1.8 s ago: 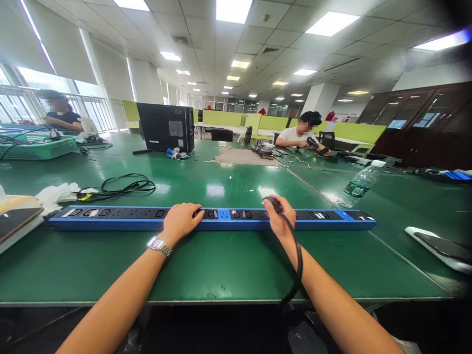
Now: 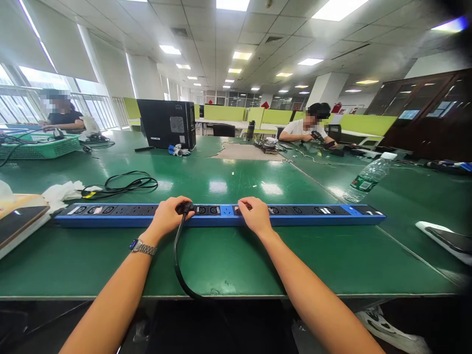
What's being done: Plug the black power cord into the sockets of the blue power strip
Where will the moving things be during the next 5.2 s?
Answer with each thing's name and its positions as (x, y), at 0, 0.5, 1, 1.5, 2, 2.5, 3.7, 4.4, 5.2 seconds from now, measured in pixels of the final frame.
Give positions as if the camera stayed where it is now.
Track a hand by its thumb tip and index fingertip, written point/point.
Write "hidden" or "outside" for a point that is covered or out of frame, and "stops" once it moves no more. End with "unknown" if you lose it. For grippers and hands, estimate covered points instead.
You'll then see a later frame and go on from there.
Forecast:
black power cord with plug: (176, 241) (211, 241) (227, 239) (228, 243) (228, 243) (228, 241) (291, 237) (281, 238) (283, 239)
left hand: (193, 212)/(192, 204) (219, 209)/(217, 201) (230, 208)/(228, 200) (224, 215)/(226, 196) (224, 215)/(229, 203) (223, 216)/(230, 205) (233, 219)/(225, 195) stops
right hand: (241, 203)/(238, 205) (240, 202)/(237, 204) (241, 201)/(237, 205) (226, 215)/(226, 201) (225, 210)/(226, 207) (224, 209)/(227, 209) (264, 203)/(262, 201) (258, 211)/(257, 206) (256, 219)/(259, 205)

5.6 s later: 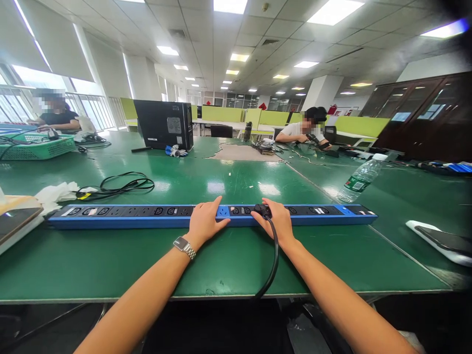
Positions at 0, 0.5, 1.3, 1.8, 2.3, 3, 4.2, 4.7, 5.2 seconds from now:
black power cord with plug: (276, 242) (268, 240) (189, 245) (179, 244) (174, 246) (176, 247) (177, 247) (177, 245) (187, 239)
left hand: (228, 219)/(222, 197) (230, 219)/(224, 197) (188, 208)/(184, 202) (190, 211)/(190, 202) (191, 213)/(192, 203) (193, 225)/(192, 204) (186, 212)/(188, 207) (186, 212)/(189, 205) (206, 202)/(204, 193)
right hand: (253, 212)/(259, 202) (250, 205)/(255, 203) (249, 205)/(242, 212) (249, 204)/(241, 213) (248, 205)/(240, 215) (245, 206)/(240, 215) stops

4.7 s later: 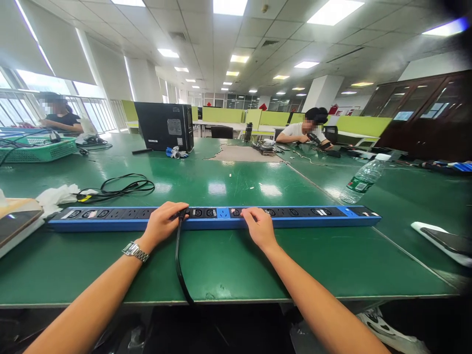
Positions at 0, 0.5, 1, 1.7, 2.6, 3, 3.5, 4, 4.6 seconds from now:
black power cord with plug: (177, 248) (187, 242) (220, 244) (224, 249) (223, 249) (225, 247) (227, 246) (228, 246) (232, 245)
left hand: (186, 215)/(189, 207) (206, 204)/(204, 195) (224, 211)/(224, 202) (225, 221)/(228, 205) (220, 219)/(227, 206) (221, 219)/(224, 208) (221, 217)/(224, 210) (220, 218)/(221, 201) (223, 221)/(219, 200)
right hand: (244, 210)/(240, 217) (243, 211)/(241, 218) (243, 211)/(242, 218) (235, 220)/(231, 210) (224, 219)/(221, 213) (223, 217)/(221, 209) (224, 215)/(222, 210) stops

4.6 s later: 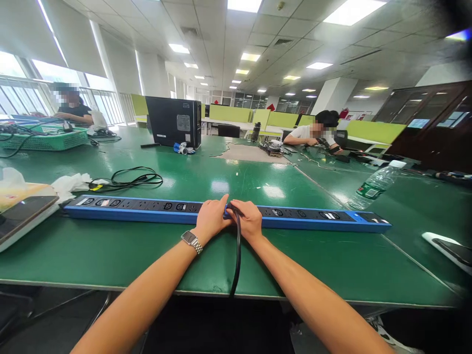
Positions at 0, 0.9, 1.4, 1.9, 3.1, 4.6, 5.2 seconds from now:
black power cord with plug: (239, 242) (238, 241) (293, 237) (298, 238) (291, 240) (282, 243) (283, 242)
left hand: (230, 217)/(227, 197) (229, 217)/(228, 189) (235, 222)/(227, 191) (235, 222)/(227, 191) (234, 221)/(229, 193) (234, 221)/(229, 208) (234, 221)/(230, 208)
right hand: (229, 210)/(228, 204) (230, 203)/(229, 205) (262, 190)/(259, 193) (270, 198)/(267, 203) (265, 204)/(265, 207) (263, 211)/(269, 208) (263, 210)/(268, 208)

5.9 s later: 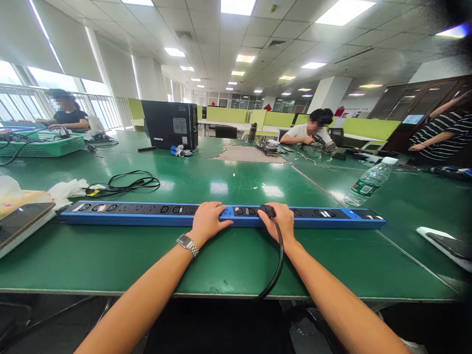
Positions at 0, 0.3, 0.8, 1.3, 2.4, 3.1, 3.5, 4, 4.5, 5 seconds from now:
black power cord with plug: (281, 242) (282, 242) (288, 240) (258, 241) (182, 233) (169, 240) (174, 240) (174, 241) (178, 241) (178, 241)
left hand: (231, 222)/(227, 209) (231, 222)/(226, 209) (231, 222)/(226, 209) (234, 220)/(232, 201) (180, 184)/(176, 178) (189, 206)/(188, 201) (192, 209)/(192, 201) stops
right hand: (260, 209)/(264, 208) (260, 209)/(264, 208) (263, 207)/(266, 206) (255, 208)/(261, 204) (249, 212)/(249, 210) (254, 208)/(252, 211) (254, 209)/(253, 213) (253, 210)/(252, 216) stops

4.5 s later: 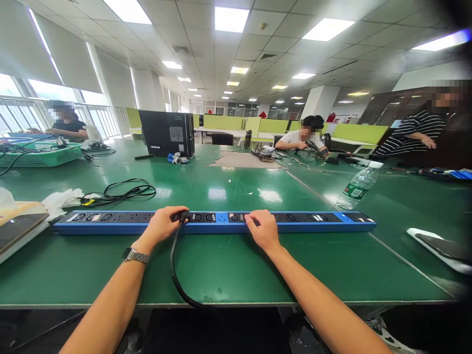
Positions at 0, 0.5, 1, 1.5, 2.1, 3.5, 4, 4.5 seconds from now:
black power cord with plug: (173, 250) (173, 249) (172, 249) (173, 249) (173, 244) (224, 249) stops
left hand: (187, 220)/(188, 211) (187, 220)/(188, 211) (188, 220)/(188, 209) (188, 219)/(188, 210) (191, 212)/(189, 202) (223, 218)/(226, 210) (222, 220)/(225, 210) (219, 222)/(218, 217)
right hand: (247, 216)/(247, 222) (247, 216)/(247, 223) (248, 216)/(248, 212) (247, 215)/(247, 213) (247, 214)/(247, 213) (246, 214)/(247, 213) (238, 215)/(239, 209) (222, 218)/(226, 213)

